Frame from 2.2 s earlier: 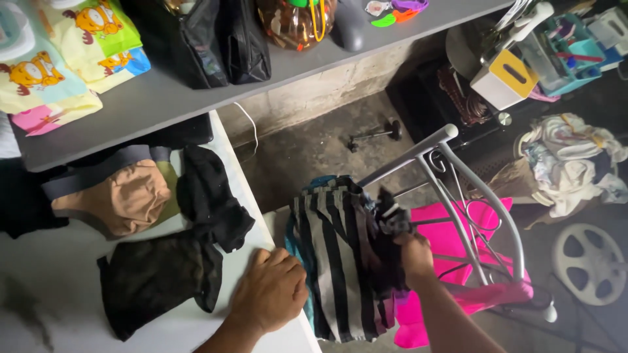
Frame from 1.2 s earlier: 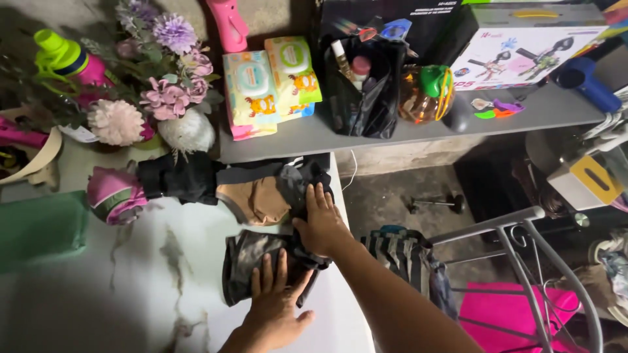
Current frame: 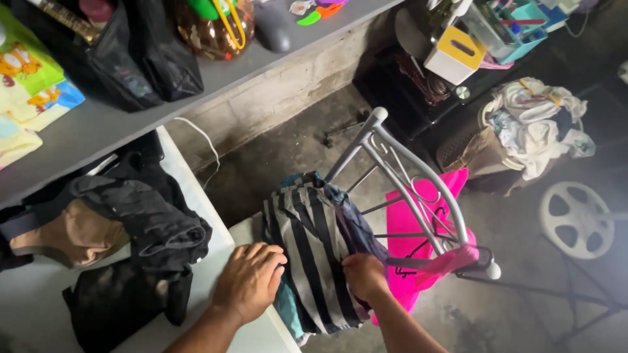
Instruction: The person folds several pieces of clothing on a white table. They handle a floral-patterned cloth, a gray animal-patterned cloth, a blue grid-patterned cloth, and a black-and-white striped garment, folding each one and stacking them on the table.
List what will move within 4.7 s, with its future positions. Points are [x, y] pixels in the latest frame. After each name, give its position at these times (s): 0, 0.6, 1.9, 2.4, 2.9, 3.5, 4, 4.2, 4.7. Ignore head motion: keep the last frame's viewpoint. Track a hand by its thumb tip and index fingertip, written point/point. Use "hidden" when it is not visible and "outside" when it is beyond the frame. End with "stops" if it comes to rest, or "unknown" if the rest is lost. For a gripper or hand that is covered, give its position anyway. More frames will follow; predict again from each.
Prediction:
black-and-white striped shorts: [312, 255] [321, 286] hidden hidden hidden hidden hidden hidden hidden
left hand: [282, 270]/[284, 263] [310, 248]/[311, 233] outside unknown
right hand: [348, 268]/[344, 268] [334, 272]/[316, 270] outside unknown

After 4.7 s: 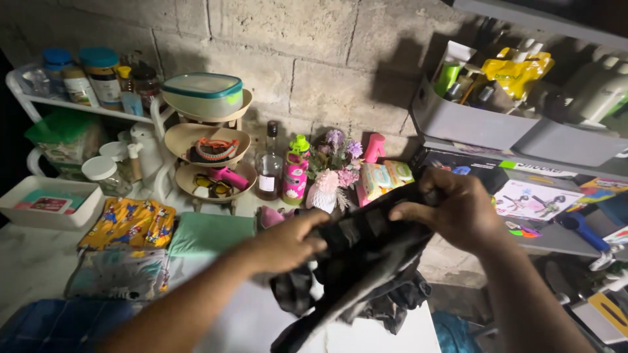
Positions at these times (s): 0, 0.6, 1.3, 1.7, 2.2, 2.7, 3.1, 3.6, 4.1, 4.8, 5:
black-and-white striped shorts: [358, 260] [302, 233] [261, 265] [258, 312] [240, 205] [264, 224] [277, 298] [276, 311] [272, 314] [287, 319] [260, 309]
left hand: [316, 251]/[330, 231] [269, 205]/[287, 185] [291, 191]/[284, 199] [274, 243]/[260, 207] [223, 241]/[218, 200] [178, 270]/[190, 237] outside/[221, 324] [207, 338]/[195, 349] outside/[182, 330] [254, 298]/[252, 282] [243, 279]/[270, 298]
right hand: [396, 212]/[425, 202] [346, 196]/[361, 193] [289, 238]/[294, 195] [289, 241]/[272, 228] [225, 209]/[240, 161] [324, 205]/[320, 173] [350, 314]/[345, 289] [344, 341]/[358, 336] [344, 342]/[347, 334] [346, 330]/[352, 327] [281, 306]/[294, 301]

